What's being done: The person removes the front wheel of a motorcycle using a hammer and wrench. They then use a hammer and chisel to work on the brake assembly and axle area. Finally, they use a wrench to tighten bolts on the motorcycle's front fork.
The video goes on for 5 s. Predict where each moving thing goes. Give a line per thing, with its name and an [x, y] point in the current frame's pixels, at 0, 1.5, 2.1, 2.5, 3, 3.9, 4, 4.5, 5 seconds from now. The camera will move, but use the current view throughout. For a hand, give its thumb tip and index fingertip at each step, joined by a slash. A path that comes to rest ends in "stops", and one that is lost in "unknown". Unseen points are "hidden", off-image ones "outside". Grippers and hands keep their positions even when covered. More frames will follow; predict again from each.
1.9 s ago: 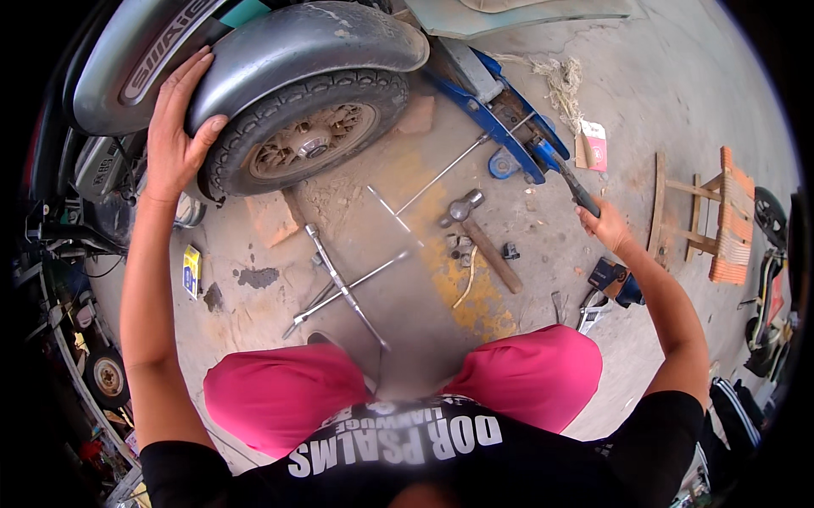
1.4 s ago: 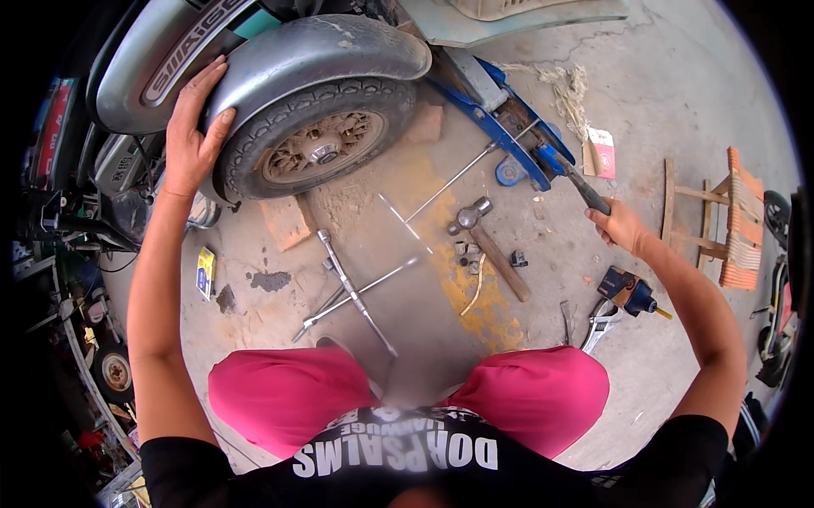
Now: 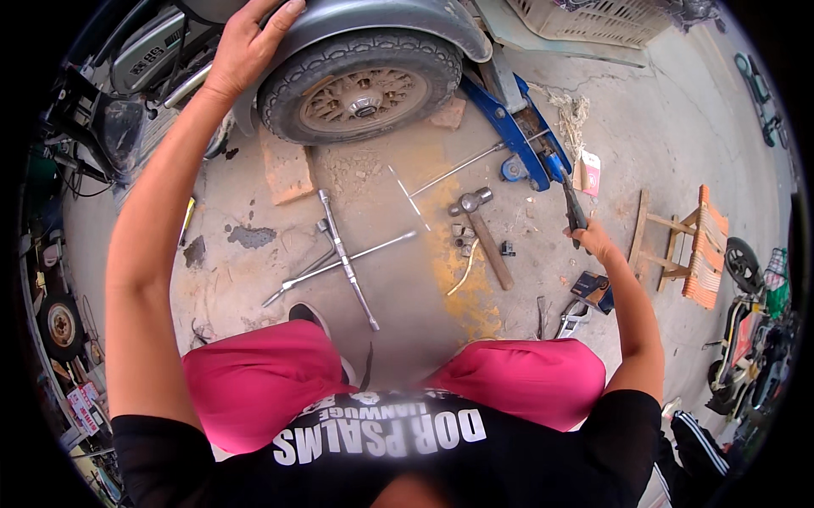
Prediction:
black-handled pliers: [572, 207] [529, 253] stops
wheel with rubber tire: [361, 91] [387, 133] [466, 266] [465, 279] [460, 286] [598, 293] [659, 330] [626, 413] [599, 389]
left hand: [305, 9]/outside [321, 183]/[299, 141] [385, 284]/[382, 217] [390, 279]/[400, 216] [388, 218]/[395, 225] [547, 136]/[544, 76] [666, 216]/[654, 99] [639, 382]/[658, 360] [578, 359]/[577, 347]
right hand: [574, 236]/[571, 231] [512, 99]/[492, 96] [575, 285]/[557, 271] [557, 303]/[536, 298] [537, 305]/[510, 317] [609, 313]/[611, 280] [643, 343]/[650, 305] [609, 443]/[609, 426] [613, 410]/[609, 403]

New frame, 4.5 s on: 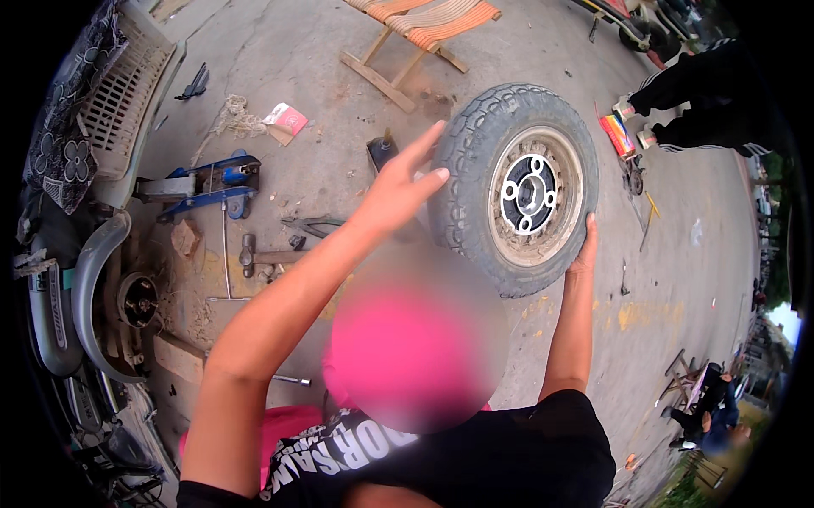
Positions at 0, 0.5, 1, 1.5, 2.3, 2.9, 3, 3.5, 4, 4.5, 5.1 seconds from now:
black-handled pliers: [315, 225] [315, 225] [315, 225] [315, 225] [315, 225] [315, 225] [315, 225] [315, 225] [315, 225] [324, 218] [256, 237]
wheel with rubber tire: [519, 192] [512, 202] [532, 185] [504, 187] stops
left hand: [444, 172]/[441, 128] [450, 212]/[447, 202] [220, 310]/[227, 310] [196, 357]/[200, 357] [181, 305]/[185, 298] [176, 302]/[179, 295] [176, 304]/[178, 296] [165, 302]/[169, 290] [157, 299]/[166, 285] [163, 302]/[165, 289] [156, 457]/[149, 453]
right hand: [590, 211]/[572, 200] [567, 180]/[562, 180] [552, 160]/[558, 160] [466, 208]/[481, 204] [167, 294]/[169, 289] [168, 295]/[162, 287] [170, 294]/[163, 288] [174, 295]/[164, 292] [195, 288]/[189, 278] [350, 233]/[348, 212] [258, 247]/[275, 242]

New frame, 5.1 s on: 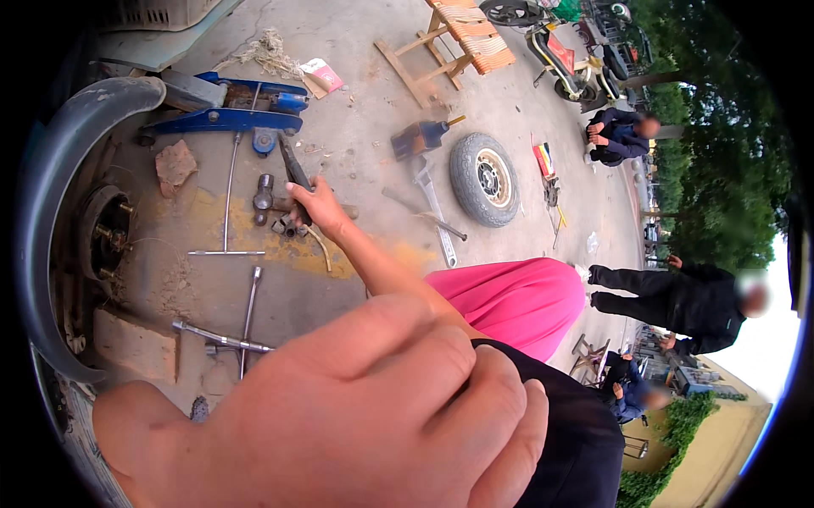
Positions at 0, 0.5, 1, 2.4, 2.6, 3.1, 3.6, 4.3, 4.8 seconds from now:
black-handled pliers: [296, 175] [215, 231] [184, 214] [167, 237] [166, 237] [158, 256] [146, 261] [159, 242] [164, 227]
left hand: [468, 416]/[512, 380] [477, 338]/[467, 317] [194, 271]/[202, 270] [165, 213]/[184, 193] [165, 214]/[184, 202] [161, 233]/[184, 229] [143, 239]/[169, 226] [167, 271]/[206, 252] [245, 315]/[257, 312]
right hand: [291, 188]/[303, 188] [226, 261]/[230, 267] [213, 218]/[202, 206] [200, 241]/[174, 214] [200, 245]/[178, 221] [180, 280]/[179, 245] [163, 282]/[164, 256] [183, 248]/[190, 240] [178, 202]/[160, 213]

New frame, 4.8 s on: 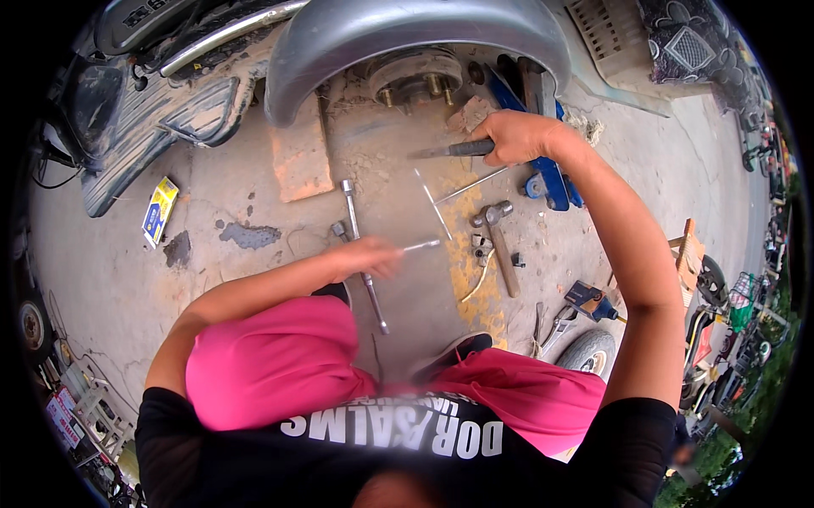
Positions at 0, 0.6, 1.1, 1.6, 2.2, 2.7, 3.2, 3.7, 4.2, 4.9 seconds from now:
black-handled pliers: [463, 149] [459, 150] [455, 141] [447, 167] [432, 159] [432, 161] [435, 155] [424, 154] [438, 147] [411, 206]
left hand: [400, 252]/[399, 259] [401, 253]/[401, 262] [393, 251]/[395, 259] [386, 190]/[389, 194] [405, 98]/[402, 92] [399, 100]/[396, 97] [403, 103]/[402, 100] [402, 104]/[400, 98] [453, 156]/[439, 169] [387, 163]/[389, 162]
right hand: [489, 154]/[464, 135] [488, 152]/[475, 146] [475, 149]/[476, 150] [452, 184]/[451, 171] [420, 170]/[410, 174] [413, 168]/[411, 176] [416, 164]/[409, 169] [405, 158]/[401, 165] [427, 164]/[419, 165] [403, 228]/[417, 194]

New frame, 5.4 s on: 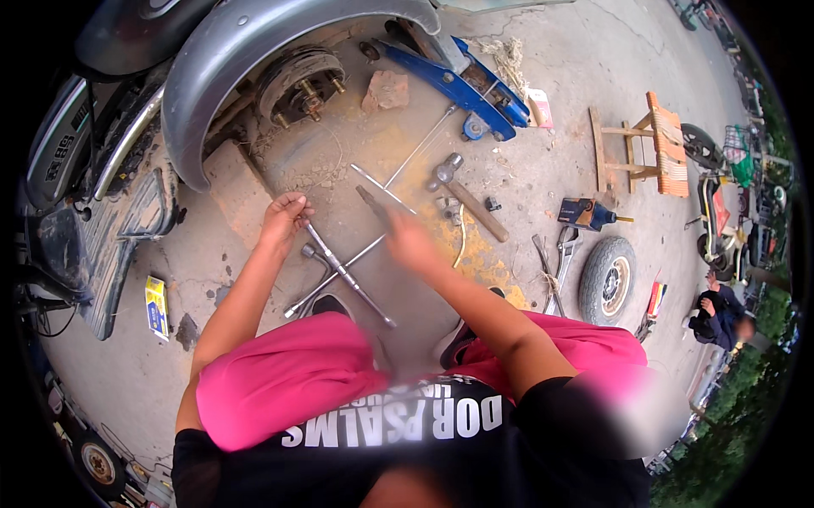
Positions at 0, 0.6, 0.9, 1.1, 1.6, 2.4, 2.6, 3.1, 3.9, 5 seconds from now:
black-handled pliers: [379, 211] [392, 234] [398, 247] stops
long dark steel chisel: [548, 273] [548, 273] [548, 273] [548, 273] [548, 273] [548, 273] [548, 273] [548, 273] [539, 276] [513, 273]
left hand: [303, 198]/[305, 198] [396, 229]/[401, 235] [384, 233]/[387, 241] [372, 240]/[375, 247] [360, 249]/[364, 255] [363, 247]/[368, 252] [360, 236]/[364, 241] [276, 147]/[290, 149] [285, 243]/[289, 243] [311, 231]/[311, 233]
right hand: [387, 240]/[388, 207] [404, 217]/[401, 217] [408, 217]/[408, 220] [455, 219]/[459, 217] [464, 229]/[468, 227] [487, 234]/[490, 228] [497, 222]/[498, 214] [391, 167]/[388, 163] [555, 294]/[557, 289] [549, 271]/[558, 270]

